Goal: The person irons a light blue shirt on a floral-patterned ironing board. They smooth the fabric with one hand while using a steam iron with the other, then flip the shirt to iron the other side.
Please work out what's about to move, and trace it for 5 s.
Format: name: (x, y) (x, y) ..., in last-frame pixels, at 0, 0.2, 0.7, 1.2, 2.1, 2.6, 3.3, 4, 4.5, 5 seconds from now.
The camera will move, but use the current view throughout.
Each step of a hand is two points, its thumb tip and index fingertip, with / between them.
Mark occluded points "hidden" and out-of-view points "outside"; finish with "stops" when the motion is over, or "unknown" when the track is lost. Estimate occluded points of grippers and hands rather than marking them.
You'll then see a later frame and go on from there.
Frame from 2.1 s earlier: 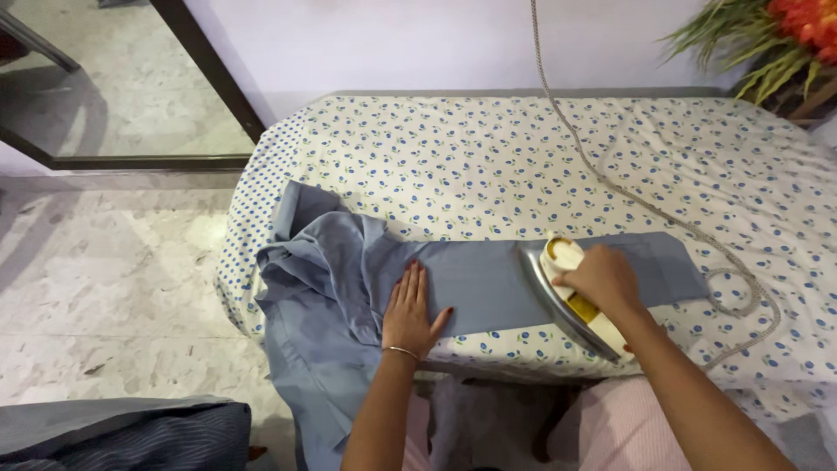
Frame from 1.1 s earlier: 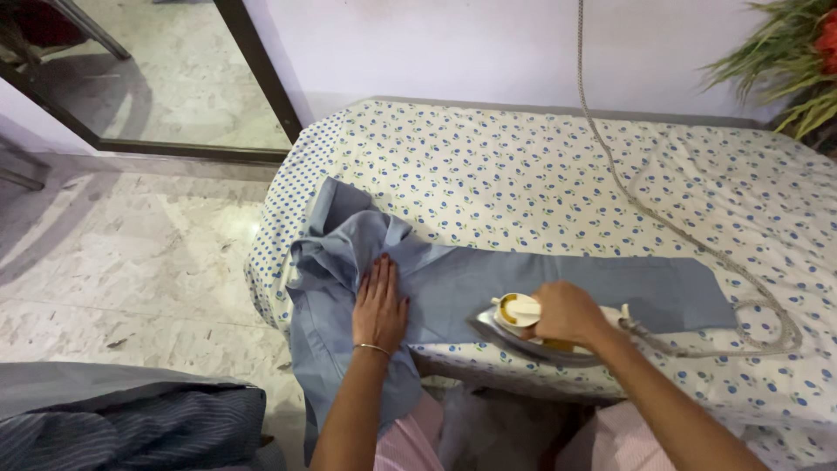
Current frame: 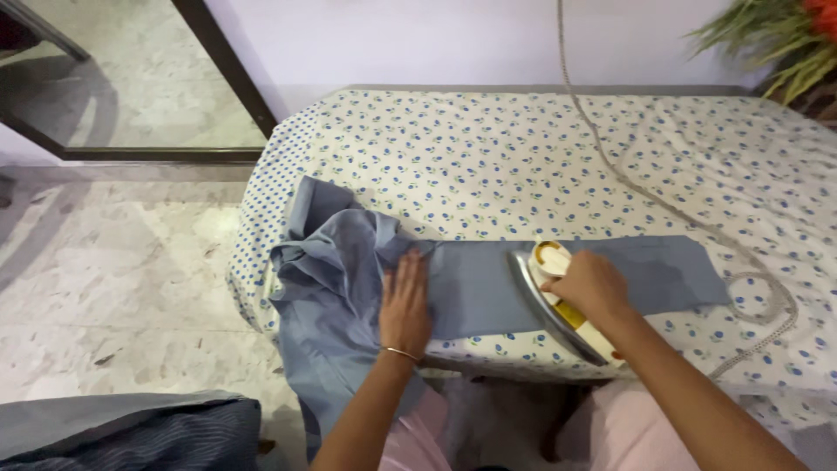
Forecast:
white and yellow electric iron: (568, 302) (623, 308) (686, 319) (747, 343) outside outside outside stops
light blue shirt: (379, 294) (379, 294) (379, 294) (379, 294) (379, 294) (379, 294) (407, 288) (431, 338) (543, 362) (541, 379)
left hand: (418, 304)/(418, 260) (502, 308)/(482, 265) (509, 306)/(484, 264) (508, 306)/(485, 262) (497, 302)/(476, 260) (497, 305)/(476, 260) (465, 334)/(472, 291) (625, 347)/(615, 292) (390, 268)/(381, 243) (449, 289)/(455, 265)
right hand: (542, 291)/(574, 283) (593, 288)/(627, 281) (655, 298)/(697, 301) (716, 322)/(755, 338) (833, 306)/outside outside (731, 341)/(781, 346) (671, 303)/(647, 281) outside outside

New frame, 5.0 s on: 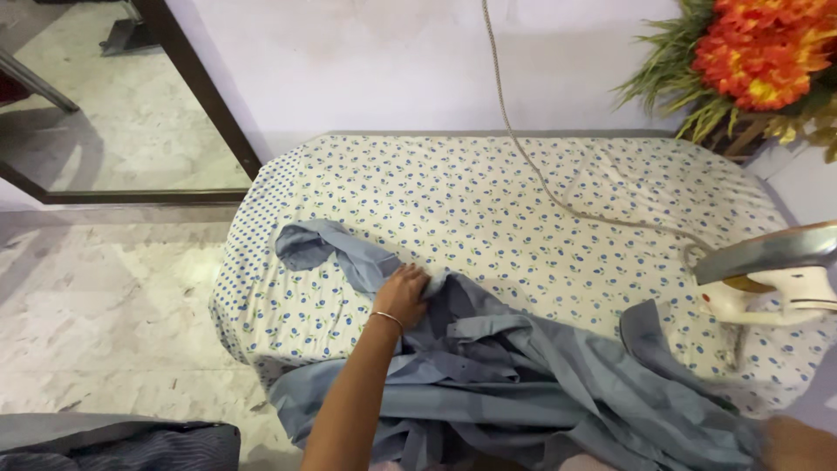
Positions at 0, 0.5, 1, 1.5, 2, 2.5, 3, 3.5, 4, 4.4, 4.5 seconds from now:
light blue shirt: (504, 379) (484, 369) (527, 353) (795, 350) outside outside outside outside outside outside outside
left hand: (421, 300)/(426, 279) (438, 263)/(443, 256) (488, 247)/(478, 238) (544, 199)/(541, 190) (563, 204)/(545, 188) (472, 62)/(432, 94) (354, 122)/(368, 124) (240, 141)/(323, 103) (345, 312)/(358, 272) (273, 57)/(282, 68) (275, 48)/(279, 56)
right hand: (764, 441)/(765, 403) (512, 250)/(508, 253) (591, 231)/(595, 226) outside unknown

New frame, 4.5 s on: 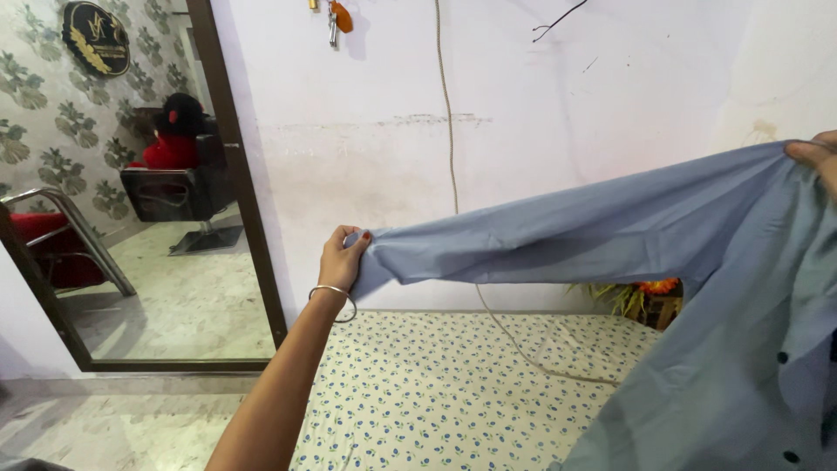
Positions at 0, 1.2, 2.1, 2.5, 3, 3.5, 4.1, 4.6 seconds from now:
light blue shirt: (726, 307) (695, 311) (591, 341) (587, 338) (598, 306) (607, 322) (602, 297) (548, 286)
left hand: (368, 236)/(366, 239) (321, 242)/(327, 217) (271, 170)/(272, 160) (272, 158)/(273, 149) (288, 159)/(285, 155) (261, 153)/(257, 153) (270, 130)/(266, 127) (235, 22)/(230, 7)
right hand: (782, 143)/(783, 170) (738, 221)/(748, 201) (602, 345)/(604, 297) (598, 295)/(599, 285) (634, 233)/(625, 245) (606, 272)/(617, 257) (628, 228)/(628, 220) (581, 250)/(580, 240)

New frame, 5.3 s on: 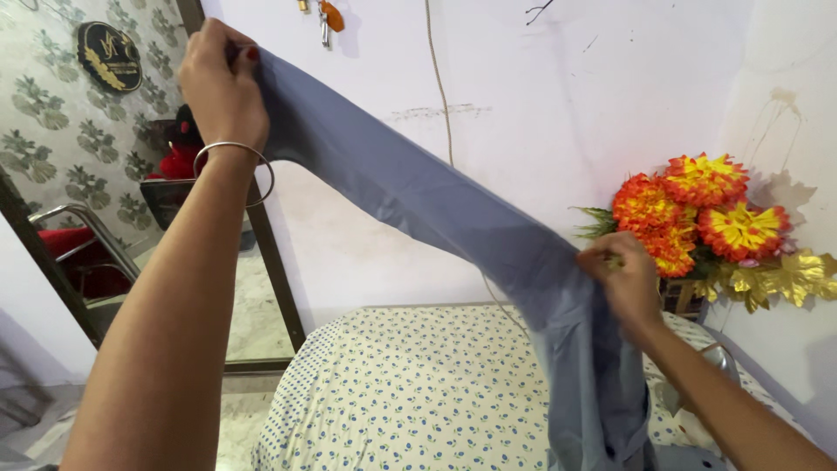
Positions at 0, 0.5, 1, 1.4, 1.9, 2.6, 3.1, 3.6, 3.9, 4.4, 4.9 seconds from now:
light blue shirt: (562, 307) (674, 266) outside outside (568, 351) (506, 346) (489, 334) (496, 375) (507, 382) (528, 395) (534, 402)
left hand: (244, 53)/(241, 46) outside outside outside (258, 126)/(245, 124) (343, 310)/(332, 296) (404, 303)/(404, 298) (451, 379)/(431, 376) (494, 431)/(481, 437) (522, 452)/outside outside
right hand: (578, 257)/(587, 254) (750, 176)/(756, 189) outside outside (621, 312)/(631, 328) (542, 388)/(554, 406) (541, 401)/(548, 412) (542, 405)/(551, 418) (550, 404)/(560, 417) (561, 416)/(580, 414) (582, 432)/(602, 431)

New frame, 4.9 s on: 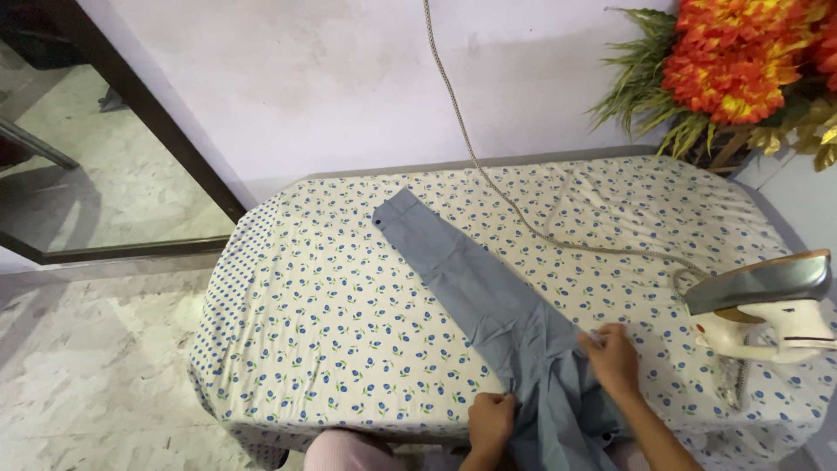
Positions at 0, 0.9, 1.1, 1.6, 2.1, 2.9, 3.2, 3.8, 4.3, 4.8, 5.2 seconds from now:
white and yellow electric iron: (761, 309) (683, 284) (567, 299) (499, 285) (532, 333) (513, 298) (518, 326) (507, 297) (523, 336) (520, 334) (513, 325)
light blue shirt: (534, 347) (511, 327) (484, 308) stops
left hand: (511, 396)/(505, 403) (468, 325)/(454, 337) (460, 308)/(432, 309) (426, 289)/(417, 265) (427, 289)/(418, 266) (427, 289)/(418, 266) (428, 289)/(417, 263) (437, 311)/(436, 288) stops
right hand: (581, 335)/(604, 332) (677, 294)/(703, 276) (568, 314)/(588, 289) (492, 298)/(495, 280) (535, 354)/(536, 336) (506, 311)/(520, 287) (518, 344)/(525, 325) (498, 304)/(516, 283) (524, 356)/(530, 331) (519, 349)/(522, 331) (508, 337)/(521, 311)

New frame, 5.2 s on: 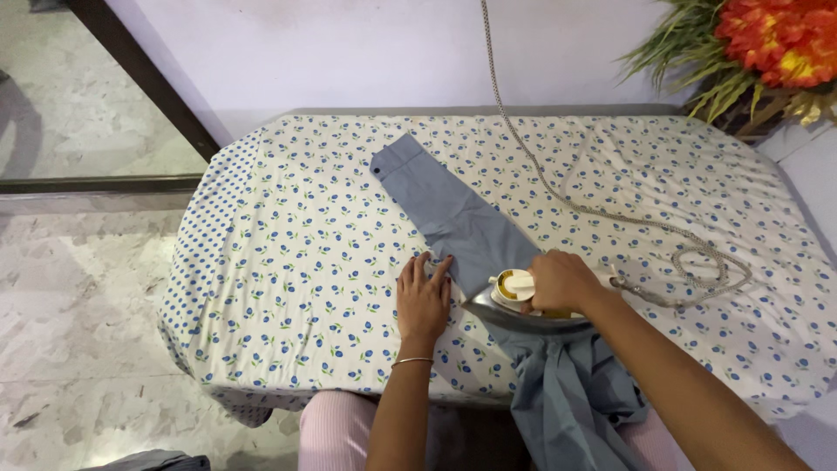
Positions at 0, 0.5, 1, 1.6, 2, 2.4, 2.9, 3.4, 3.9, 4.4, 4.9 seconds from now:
white and yellow electric iron: (534, 300) (527, 274) (528, 270) (542, 312) (532, 271) (525, 261) (531, 284) (504, 230) (499, 212) (504, 254) (457, 200)
right hand: (524, 310)/(539, 283) (518, 285)/(532, 261) (519, 282)/(531, 257) (541, 323)/(546, 301) (521, 282)/(539, 256) (515, 268)/(528, 241) (519, 296)/(537, 270) (483, 220)/(511, 204) (476, 198)/(504, 182) (487, 255)/(512, 236) (440, 194)/(465, 176)

